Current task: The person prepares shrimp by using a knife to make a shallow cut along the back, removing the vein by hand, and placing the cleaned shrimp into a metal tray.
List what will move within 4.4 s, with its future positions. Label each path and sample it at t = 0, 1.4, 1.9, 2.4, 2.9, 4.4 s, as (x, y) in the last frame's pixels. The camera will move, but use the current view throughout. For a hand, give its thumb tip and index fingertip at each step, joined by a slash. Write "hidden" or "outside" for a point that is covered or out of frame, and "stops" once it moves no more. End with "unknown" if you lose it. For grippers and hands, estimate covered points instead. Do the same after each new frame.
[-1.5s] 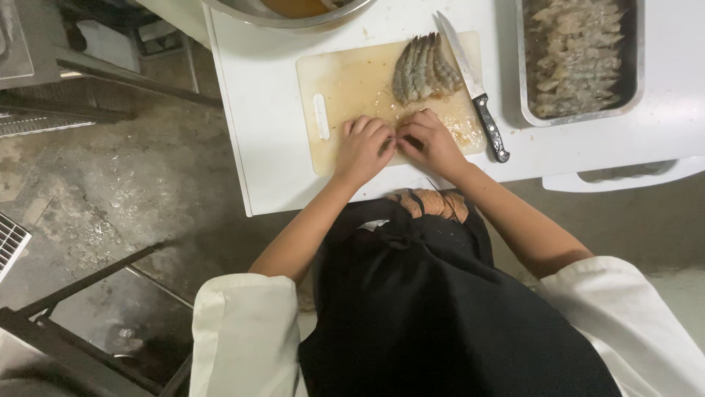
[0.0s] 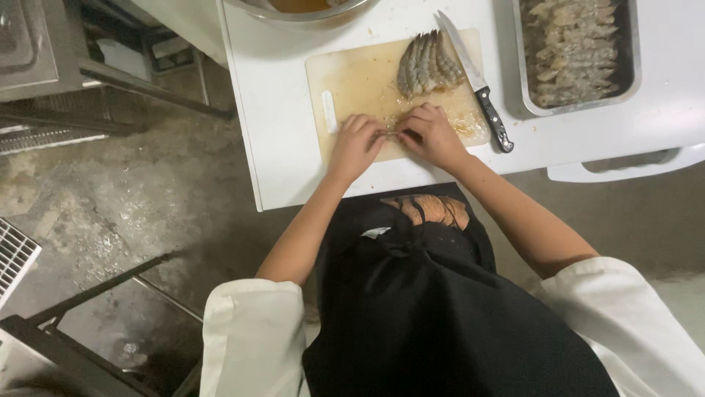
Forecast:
raw grey shrimp: (446, 63) (446, 63) (459, 71) (408, 116) (399, 123) (401, 130)
left hand: (382, 140)/(381, 128) (427, 53)/(425, 43) (401, 95)/(401, 83) (399, 127)/(398, 111) (394, 134)/(391, 115) (397, 129)/(397, 121)
right hand: (398, 141)/(399, 130) (507, 74)/(507, 65) (464, 82)/(473, 73) (419, 123)/(412, 112) (409, 133)/(407, 112) (405, 132)/(407, 122)

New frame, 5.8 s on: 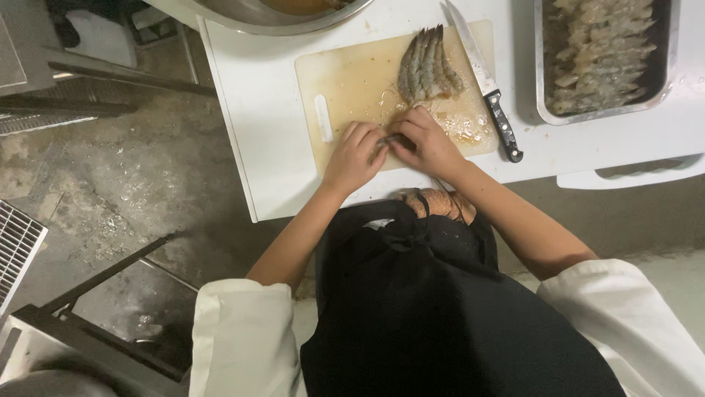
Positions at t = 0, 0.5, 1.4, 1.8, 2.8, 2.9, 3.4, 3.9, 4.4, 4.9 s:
raw grey shrimp: (388, 140) (382, 140) (391, 139) (400, 139) (399, 140) (387, 143) (390, 119) (423, 128) (618, 72) (611, 64)
left hand: (383, 147)/(380, 137) (378, 145)/(375, 138) (387, 145)/(385, 139) (396, 149)/(393, 132) (395, 147)/(392, 135) (378, 154)/(373, 138) (371, 140)/(376, 120) (411, 139)/(414, 123) (590, 82)/(603, 65) (593, 76)/(608, 57)
right hand: (392, 145)/(391, 133) (385, 146)/(383, 136) (395, 147)/(396, 137) (409, 150)/(409, 130) (409, 146)/(408, 135) (409, 150)/(408, 130) (398, 138)/(402, 127) (436, 131)/(438, 125) (645, 65)/(655, 52) (618, 75)/(624, 63)

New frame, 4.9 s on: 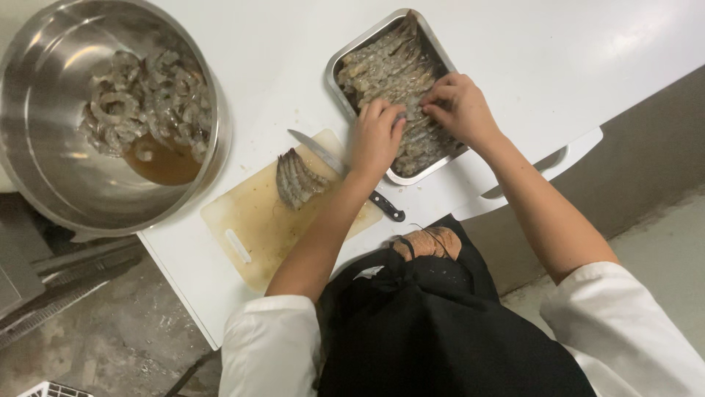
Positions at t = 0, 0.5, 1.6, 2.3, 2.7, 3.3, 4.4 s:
raw grey shrimp: (312, 175) (312, 175) (304, 208) (307, 213) (307, 211) (306, 211) (300, 216)
left hand: (404, 123)/(404, 107) (267, 165)/(265, 154) (298, 223)/(289, 211) (302, 219)/(296, 213) (303, 220)/(298, 213) (303, 217)/(298, 213) (296, 221)/(289, 216)
right hand: (428, 110)/(425, 102) (342, 173)/(331, 162) (310, 214)/(302, 203) (307, 219)/(301, 209) (309, 220)/(300, 211) (306, 217)/(299, 210) (301, 222)/(294, 214)

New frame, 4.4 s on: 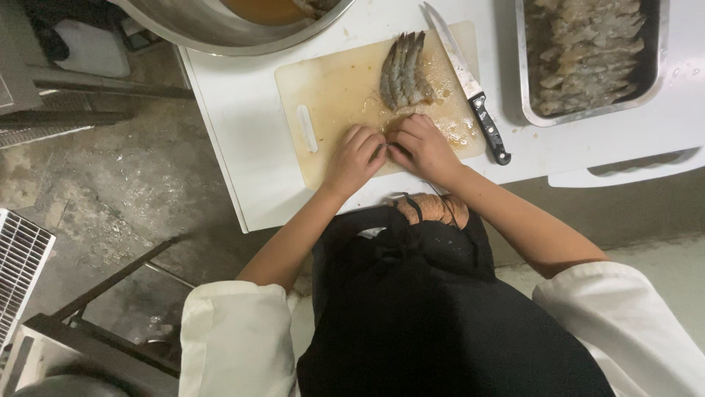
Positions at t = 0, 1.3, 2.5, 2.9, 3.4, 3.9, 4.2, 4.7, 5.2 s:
raw grey shrimp: (387, 146) (378, 143) (384, 145) (385, 145) (388, 142) (381, 144) (384, 144) (365, 143) (356, 138)
left hand: (383, 149)/(380, 142) (374, 151)/(371, 140) (383, 152)/(379, 144) (384, 149)/(380, 142) (391, 147)/(388, 139) (380, 149)/(376, 142) (380, 154)/(374, 144) (356, 152)/(357, 144) (347, 151)/(345, 138)
right hand: (391, 153)/(391, 142) (386, 153)/(385, 141) (391, 156)/(389, 143) (393, 153)/(390, 143) (401, 149)/(397, 140) (388, 153)/(387, 144) (397, 153)/(395, 141) (376, 161)/(371, 142) (363, 149)/(364, 139)

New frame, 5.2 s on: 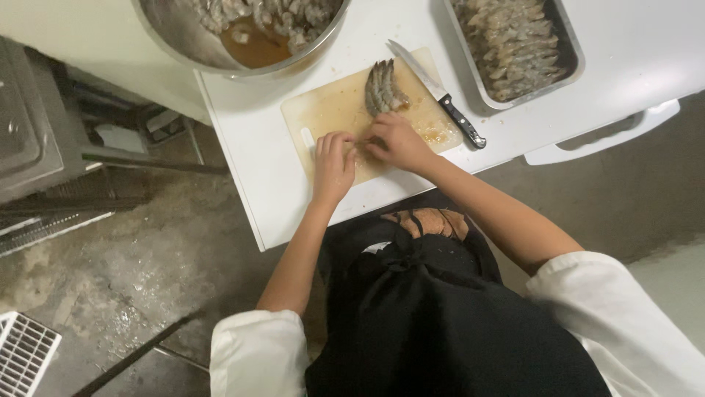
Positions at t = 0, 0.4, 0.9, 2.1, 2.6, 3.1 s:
raw grey shrimp: (361, 142) (422, 119) (566, 73) hidden hidden hidden
raw grey shrimp: (398, 94) (398, 94) (398, 94) (391, 130) (392, 143) (396, 145)
left hand: (355, 154)/(353, 141) (416, 135)/(411, 122) (527, 89)/(537, 61) (388, 143)/(380, 131) (390, 149)/(384, 133) (394, 144)/(391, 137)
right hand: (369, 150)/(369, 141) (441, 114)/(443, 109) (587, 64)/(610, 45) (411, 131)/(405, 127) (402, 143)/(397, 130) (402, 145)/(398, 133)

